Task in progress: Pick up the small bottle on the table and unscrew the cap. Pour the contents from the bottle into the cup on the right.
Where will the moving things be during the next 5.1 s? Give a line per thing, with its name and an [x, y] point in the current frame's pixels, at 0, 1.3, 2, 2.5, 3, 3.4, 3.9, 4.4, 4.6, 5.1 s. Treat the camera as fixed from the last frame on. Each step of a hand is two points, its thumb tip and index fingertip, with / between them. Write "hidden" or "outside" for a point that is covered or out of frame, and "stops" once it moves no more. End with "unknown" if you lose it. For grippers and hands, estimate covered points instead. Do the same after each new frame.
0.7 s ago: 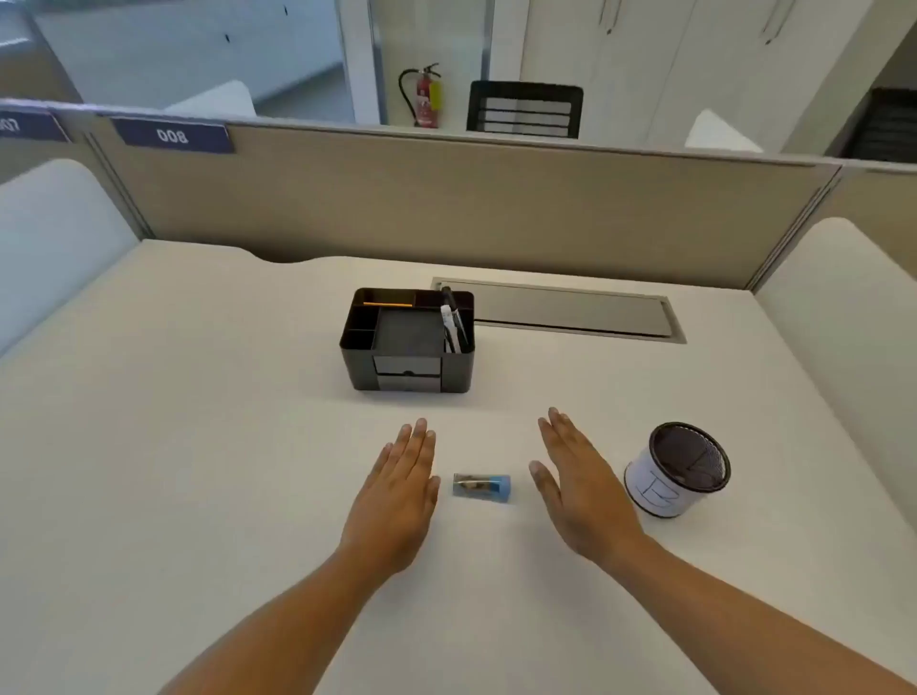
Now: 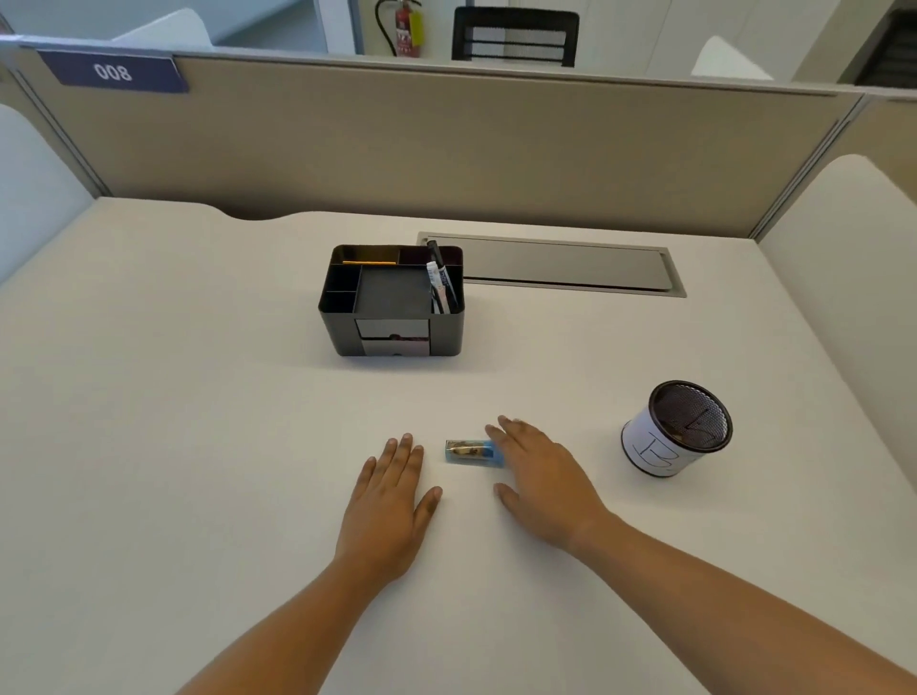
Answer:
small clear blue bottle: [468, 451] hidden hidden hidden [543, 455] [526, 432] [533, 401] [667, 405] [683, 401] [688, 389]
light blue bottle cap: [497, 454] [552, 461] [550, 454] [574, 455] [582, 434] [596, 402] [592, 497] [604, 494] stops
left hand: [434, 484]/[415, 437] [545, 483]/[548, 493] [555, 476]/[547, 490] [564, 475]/[572, 502] [570, 463]/[551, 476] [539, 440]/[526, 455] [539, 423]/[544, 404] [679, 409]/[679, 382] [697, 410]/[691, 407] [703, 400]/[708, 372]
right hand: [495, 477]/[490, 420] [519, 473]/[532, 460] [520, 462]/[535, 450] [537, 437]/[586, 461] [547, 421]/[589, 444] [578, 411]/[579, 403] [583, 483]/[590, 506] [585, 490]/[592, 504] stops

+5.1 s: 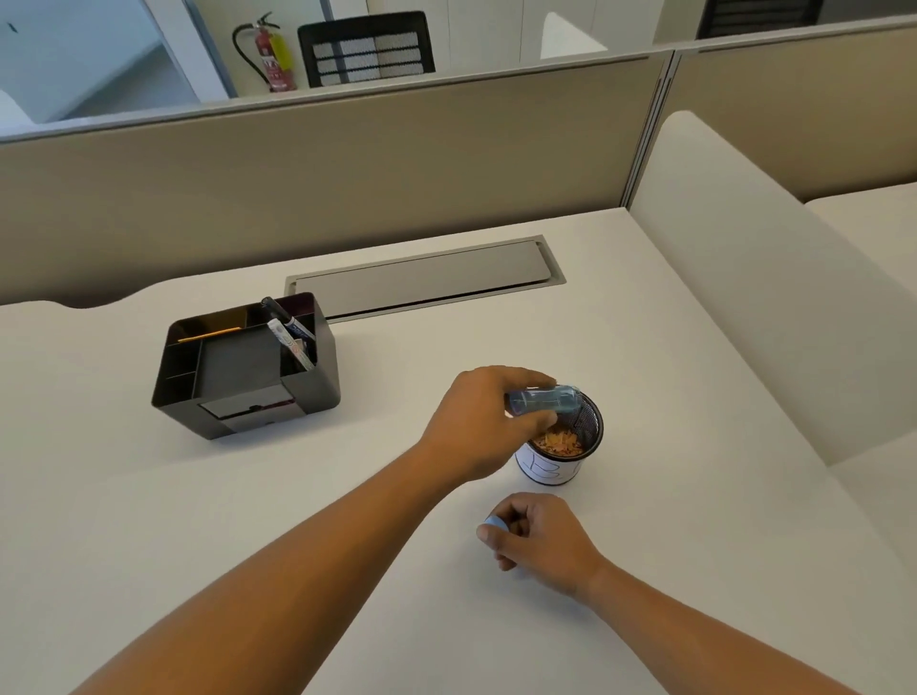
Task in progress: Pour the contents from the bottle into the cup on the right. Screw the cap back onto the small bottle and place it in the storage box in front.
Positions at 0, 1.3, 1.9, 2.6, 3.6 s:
small clear blue bottle: [542, 401] [275, 605] [307, 593] [294, 562] [242, 379]
light blue bottle cap: [493, 526] [332, 570] [359, 573] [334, 545] [273, 369]
left hand: [552, 413]/[554, 380] [275, 619]/[272, 583] [314, 602]/[317, 562] [310, 565]/[307, 517] [243, 387]/[238, 362]
right hand: [475, 528]/[490, 537] [335, 595]/[301, 561] [349, 594]/[340, 561] [326, 564]/[324, 532] [424, 587]/[418, 594]

